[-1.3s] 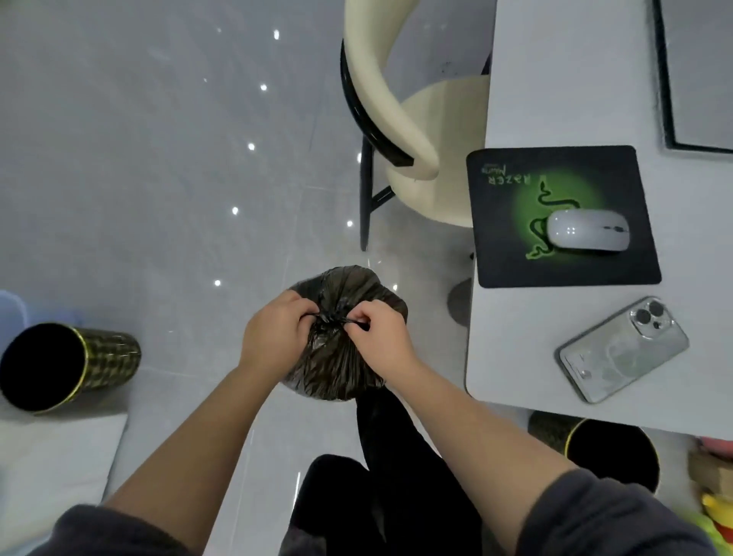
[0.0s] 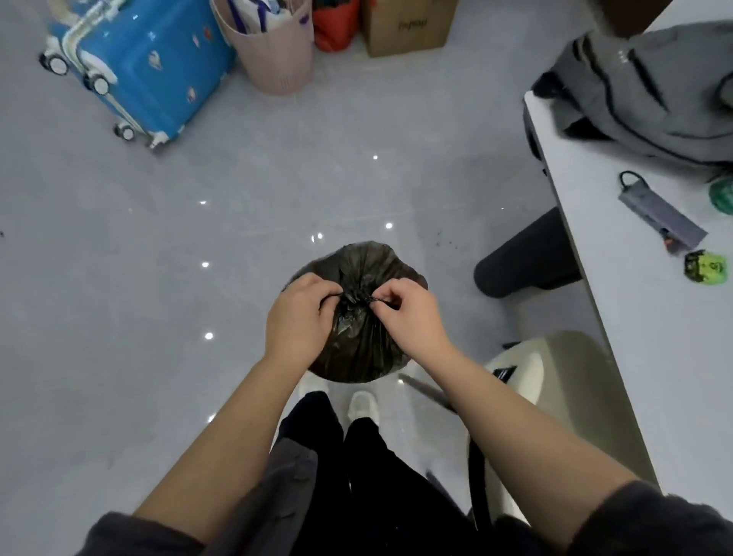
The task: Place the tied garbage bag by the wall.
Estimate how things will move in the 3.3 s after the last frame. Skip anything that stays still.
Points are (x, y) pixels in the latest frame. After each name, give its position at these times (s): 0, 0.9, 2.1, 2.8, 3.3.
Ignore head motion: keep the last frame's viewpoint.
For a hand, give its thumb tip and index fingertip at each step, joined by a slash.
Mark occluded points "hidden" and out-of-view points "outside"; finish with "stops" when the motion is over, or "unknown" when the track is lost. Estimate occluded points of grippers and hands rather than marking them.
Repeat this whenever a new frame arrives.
tied black garbage bag: (357, 313) (445, 0) (662, 6) (645, 138) (635, 148)
left hand: (334, 296)/(341, 292) outside outside/(657, 0) (650, 128)/(646, 133) (625, 142)/(633, 146)
right hand: (373, 304)/(373, 304) outside (669, 6)/(669, 5) (656, 145)/(653, 145) (642, 153)/(641, 157)

